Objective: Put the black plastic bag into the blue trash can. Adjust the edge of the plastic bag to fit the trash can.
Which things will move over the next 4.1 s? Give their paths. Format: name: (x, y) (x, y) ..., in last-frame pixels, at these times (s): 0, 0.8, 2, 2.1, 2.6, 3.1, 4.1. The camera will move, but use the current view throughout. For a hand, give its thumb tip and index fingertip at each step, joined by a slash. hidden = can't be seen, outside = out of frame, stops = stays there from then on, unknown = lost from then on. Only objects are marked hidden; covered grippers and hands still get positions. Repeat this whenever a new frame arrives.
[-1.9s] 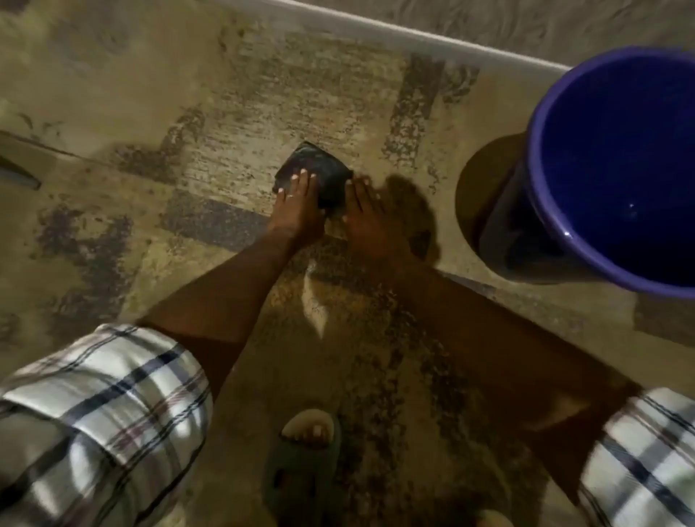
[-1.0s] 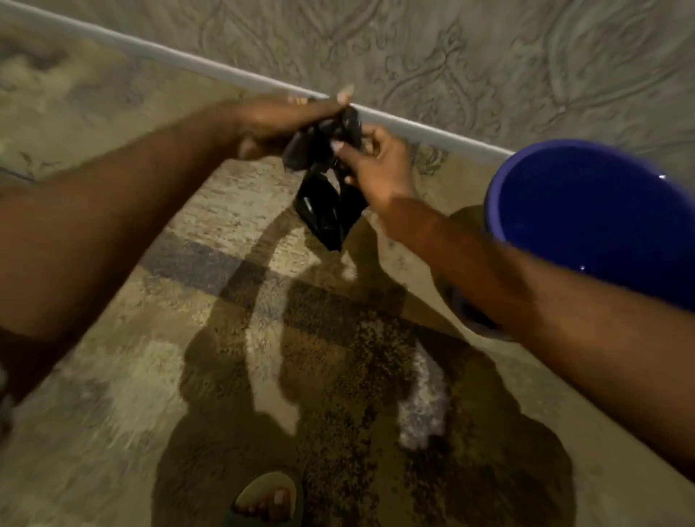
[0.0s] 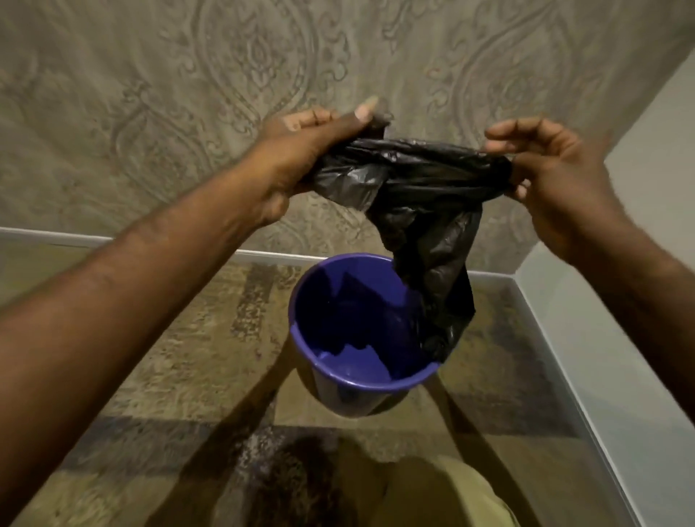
black plastic bag: (424, 212) (353, 264) (364, 361) (363, 344) (368, 305) (374, 295) (371, 325)
left hand: (374, 112)/(364, 133) (329, 193)/(325, 226) (310, 319)/(309, 313) (303, 288)/(302, 287) (306, 271)/(308, 275) (315, 253)/(317, 255) (298, 297)/(307, 286)
right hand: (503, 166)/(490, 134) (404, 241)/(411, 211) (458, 301)/(452, 297) (449, 286)/(448, 284) (424, 269)/(433, 275) (429, 267)/(426, 266) (445, 402)/(437, 377)

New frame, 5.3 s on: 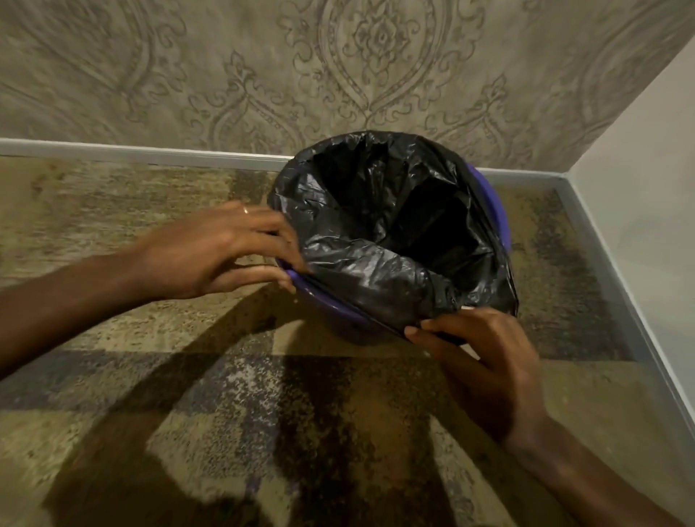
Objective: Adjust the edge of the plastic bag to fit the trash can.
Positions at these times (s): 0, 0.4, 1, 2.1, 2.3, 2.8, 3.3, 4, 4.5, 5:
black plastic bag: (391, 228) (378, 234) (384, 236) (388, 233) (392, 236) (393, 244) (391, 241) (396, 222) (387, 241) (391, 239)
blue trash can: (353, 310) (353, 310) (353, 310) (353, 310) (353, 310) (353, 310) (353, 310) (353, 310) (385, 274) (387, 270)
left hand: (289, 275)/(310, 264) (273, 311)/(280, 297) (309, 117)/(319, 127) (332, 168)/(332, 132) (334, 166)/(330, 134) (359, 174)/(317, 122) (331, 192)/(321, 162) (300, 179)/(297, 187) (287, 182)/(287, 199) (285, 220)/(311, 208)
right hand: (426, 335)/(421, 321) (433, 356)/(438, 313) (433, 210)/(462, 199) (548, 238)/(552, 233) (496, 305)/(499, 277) (476, 333)/(486, 300) (392, 202)/(399, 200) (327, 241)/(344, 225) (481, 239)/(490, 233) (499, 258)/(487, 258)

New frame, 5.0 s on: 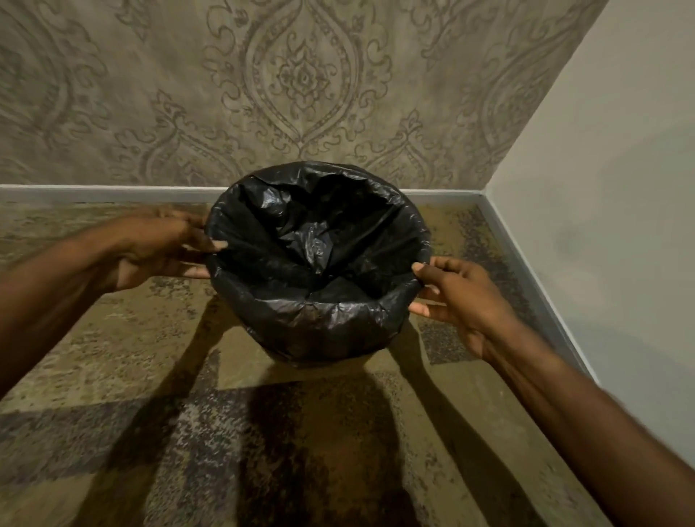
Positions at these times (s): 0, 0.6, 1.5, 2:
black plastic bag: (318, 259) (452, 138) (526, 146) (506, 162)
blue trash can: (318, 288) (429, 207) (496, 198) (479, 206)
left hand: (213, 249)/(238, 235) (332, 116)/(346, 104) (462, 124)/(471, 116) (448, 133)/(452, 120)
right hand: (416, 268)/(407, 269) (561, 148)/(552, 146) (605, 174)/(602, 167) (577, 184)/(573, 181)

